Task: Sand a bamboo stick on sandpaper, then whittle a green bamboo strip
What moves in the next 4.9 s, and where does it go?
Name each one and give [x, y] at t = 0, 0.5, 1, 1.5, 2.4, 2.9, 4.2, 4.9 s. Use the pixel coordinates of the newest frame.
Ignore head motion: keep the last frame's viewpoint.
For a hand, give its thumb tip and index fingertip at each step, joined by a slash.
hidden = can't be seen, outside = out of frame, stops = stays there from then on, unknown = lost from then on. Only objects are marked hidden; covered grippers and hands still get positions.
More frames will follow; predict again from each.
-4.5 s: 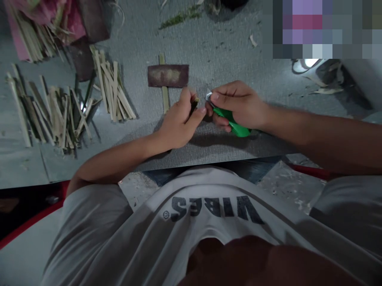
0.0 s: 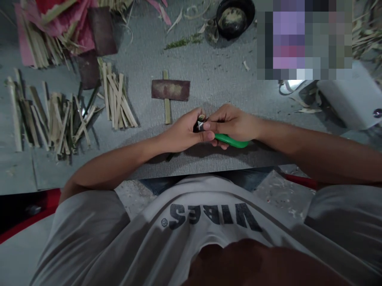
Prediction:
left hand: [221, 144]/[197, 125] [224, 137]/[198, 126] [223, 132]/[200, 127] [224, 136]/[196, 121] [217, 120]/[195, 118] [220, 124]/[198, 120] [221, 125]/[197, 119] [224, 128]/[197, 119]
right hand: [192, 128]/[212, 140] [191, 129]/[210, 140] [191, 127]/[211, 136] [192, 124]/[212, 138] [192, 118]/[209, 131] stops

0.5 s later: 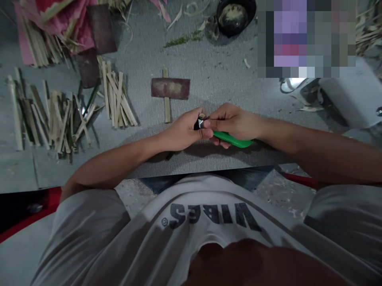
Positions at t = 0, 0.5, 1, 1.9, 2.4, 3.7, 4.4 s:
left hand: [224, 136]/[198, 125] [223, 130]/[200, 126] [224, 134]/[196, 120] [217, 118]/[195, 117] [220, 123]/[197, 118] [221, 124]/[197, 118] [224, 127]/[197, 118]
right hand: [191, 128]/[210, 138] [191, 125]/[211, 134] [192, 123]/[211, 136] [192, 116]/[209, 130] stops

